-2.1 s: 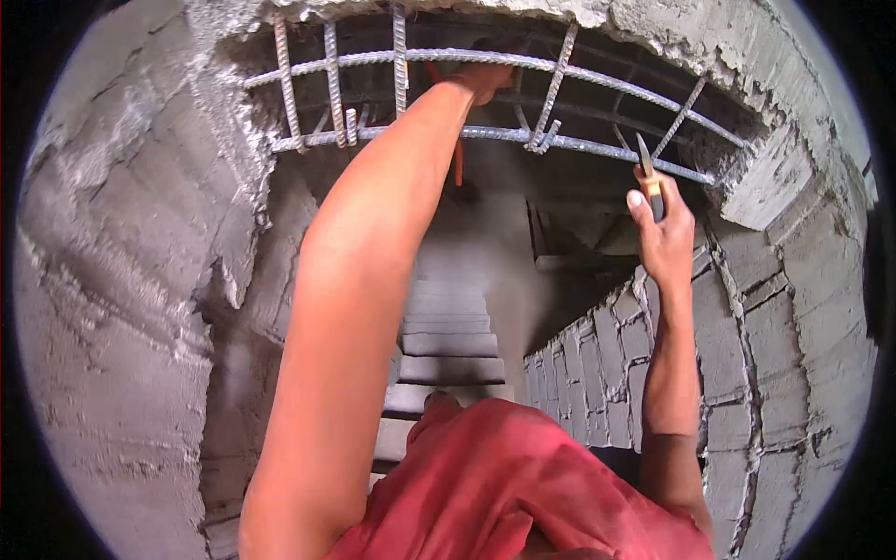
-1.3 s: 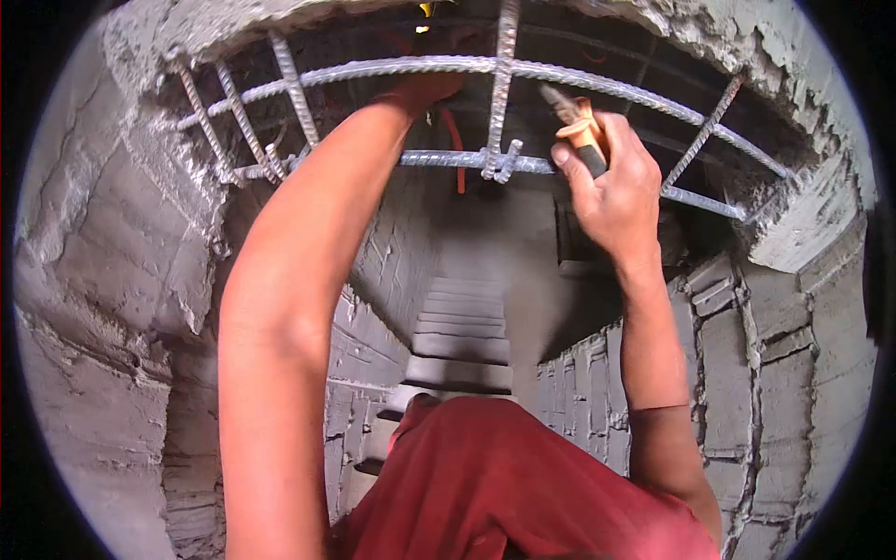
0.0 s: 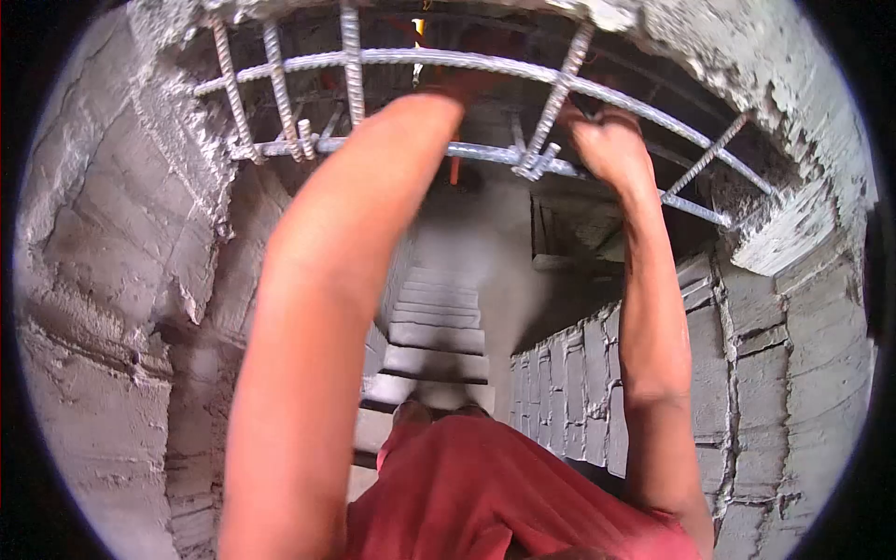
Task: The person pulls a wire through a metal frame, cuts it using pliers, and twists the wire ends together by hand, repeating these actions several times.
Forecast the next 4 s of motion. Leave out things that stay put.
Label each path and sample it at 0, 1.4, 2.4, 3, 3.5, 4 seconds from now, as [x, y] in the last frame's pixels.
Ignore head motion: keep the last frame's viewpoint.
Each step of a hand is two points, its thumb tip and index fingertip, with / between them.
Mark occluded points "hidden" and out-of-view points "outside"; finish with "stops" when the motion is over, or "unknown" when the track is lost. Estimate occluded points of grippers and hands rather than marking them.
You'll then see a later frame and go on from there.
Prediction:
orange-handled cutting pliers: [588, 105] [553, 89] [565, 77] [576, 80] [605, 122] [597, 121]
right hand: [559, 100]/[573, 97] [547, 89]/[556, 84] [559, 111]/[564, 104] [561, 102]/[570, 96] [593, 135]/[608, 127] [588, 136]/[606, 121]

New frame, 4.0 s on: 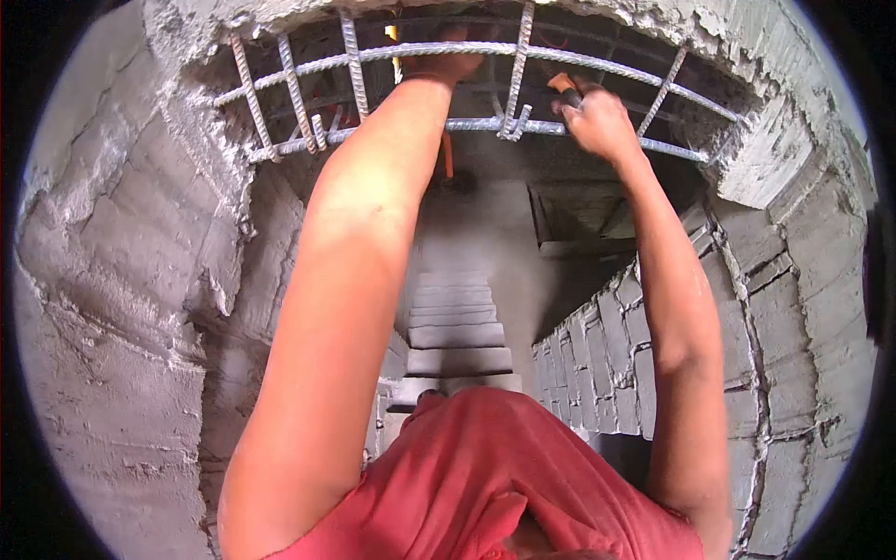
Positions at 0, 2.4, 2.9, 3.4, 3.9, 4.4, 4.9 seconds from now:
orange-handled cutting pliers: [563, 85] [560, 58] [557, 64] [554, 75] [534, 48] [534, 46] [538, 61]
left hand: [490, 27]/[484, 17] [478, 1]/[497, 4] [478, 6]/[497, 11] [459, 3]/[486, 3] outside/[495, 4] [474, 1]/[494, 3] [467, 4]/[483, 3]
right hand: [557, 99]/[571, 85] [536, 67]/[559, 49] [536, 68]/[544, 48] [547, 68]/[540, 68] [531, 57]/[533, 68] [534, 58]/[532, 57] [557, 38]/[517, 46]

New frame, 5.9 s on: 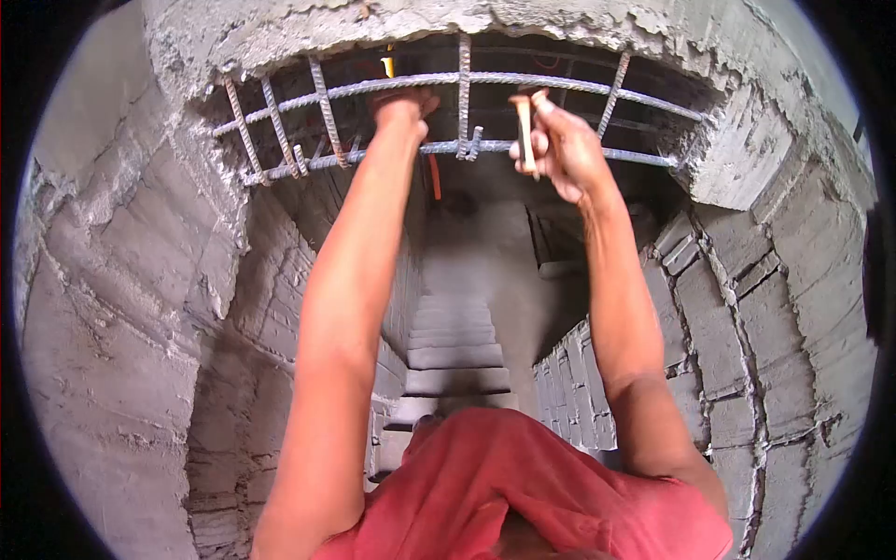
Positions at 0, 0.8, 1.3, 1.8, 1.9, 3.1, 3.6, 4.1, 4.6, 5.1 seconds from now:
orange-handled cutting pliers: [526, 112] [592, 308] [778, 338] hidden hidden [504, 363] [478, 328] [472, 310] [456, 262] [424, 235]
left hand: [411, 75]/[413, 70] [574, 298]/[575, 292] [648, 334]/[648, 291] unknown
right hand: [545, 98]/[516, 104] [576, 321]/[602, 282] [750, 341]/[759, 339] unknown

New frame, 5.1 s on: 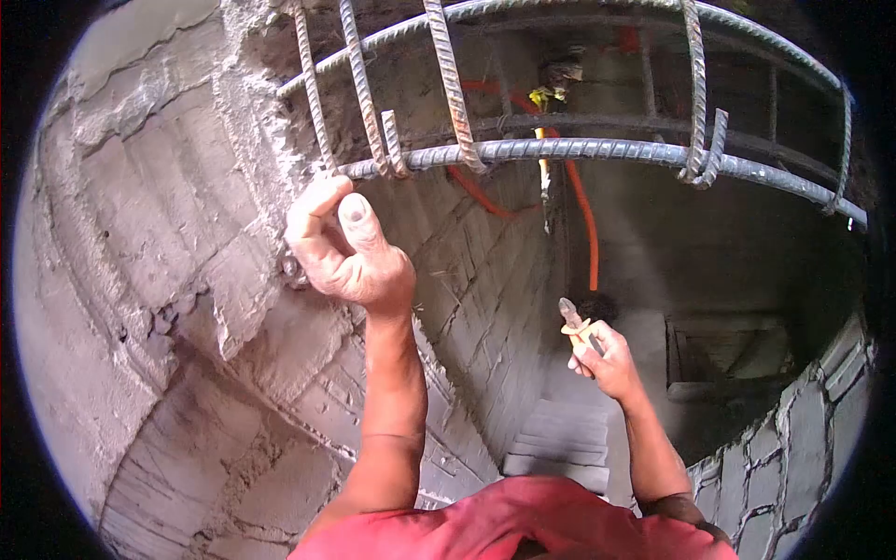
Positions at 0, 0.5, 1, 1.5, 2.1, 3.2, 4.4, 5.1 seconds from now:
orange-handled cutting pliers: [578, 330] [575, 355] [608, 360] [642, 351] [600, 296] [582, 239] [576, 199] [537, 192]
left hand: [349, 195]/[336, 184] [385, 90]/[352, 69] [397, 137]/[372, 114] [486, 162]/[483, 145] [500, 158]/[510, 161] [503, 148]/[514, 138] [503, 143]/[520, 149] [500, 149]/[508, 158]
right hand: [578, 343]/[575, 336] [572, 364]/[573, 361] [609, 372]/[604, 367] [638, 365]/[633, 360] [595, 305]/[598, 309] [577, 253]/[580, 252] [573, 226]/[587, 208] [535, 235]/[564, 203]

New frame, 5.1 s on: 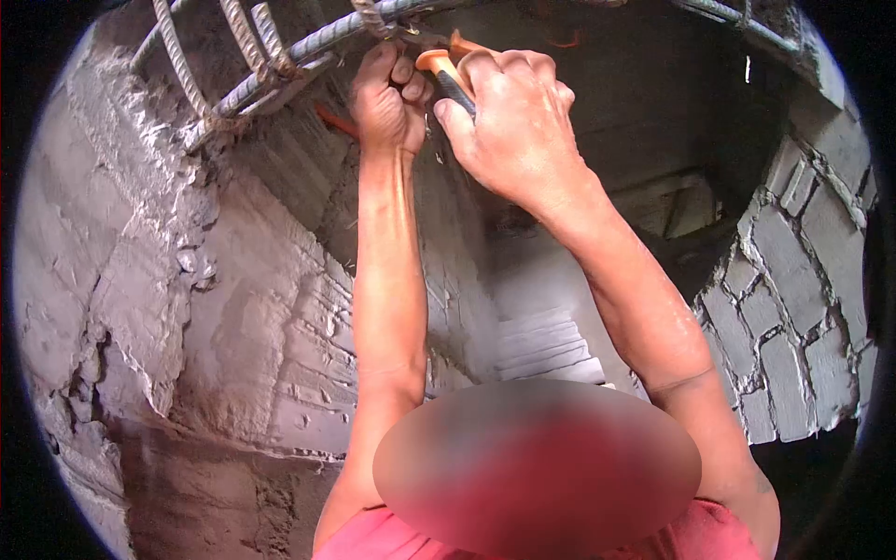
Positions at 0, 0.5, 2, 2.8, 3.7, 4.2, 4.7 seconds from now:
orange-handled cutting pliers: [442, 60] [419, 66] [448, 58] [423, 88] [451, 90] [430, 85] [459, 74]
left hand: [384, 43]/[395, 49] [389, 53]/[396, 53] [380, 53]/[399, 52] [375, 50]/[414, 52] [426, 36]/[412, 45] [410, 30]/[429, 42] [425, 31]/[442, 42]
right hand: [455, 103]/[475, 64] [430, 100]/[449, 62] [446, 79]/[440, 78] [453, 81]/[419, 115] [448, 100]/[423, 108] [469, 85]/[426, 118] [464, 92]/[476, 74]

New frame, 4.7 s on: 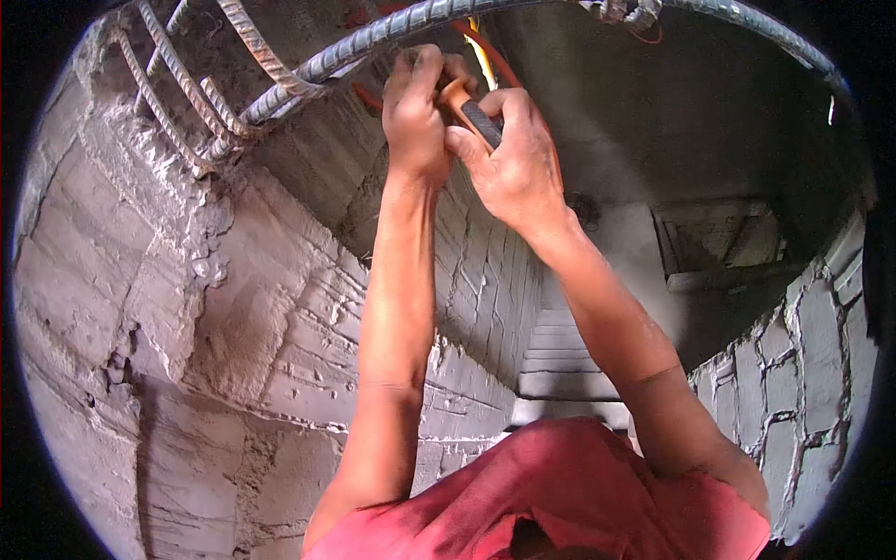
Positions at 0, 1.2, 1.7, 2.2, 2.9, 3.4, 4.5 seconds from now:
orange-handled cutting pliers: [459, 98] [438, 82] [443, 65] [454, 61] [428, 99] [427, 102] [410, 104]
left hand: [419, 48]/[444, 58] [419, 56]/[443, 53] [427, 68]/[439, 49] [410, 72]/[419, 87] [362, 66]/[420, 46] [377, 67]/[412, 54] [390, 86]/[420, 77]
right hand: [458, 123]/[485, 95] [447, 108]/[456, 124] [450, 90]/[468, 108] [488, 60]/[478, 90] [466, 95]/[440, 117] [475, 94]/[445, 128] [412, 135]/[429, 120]

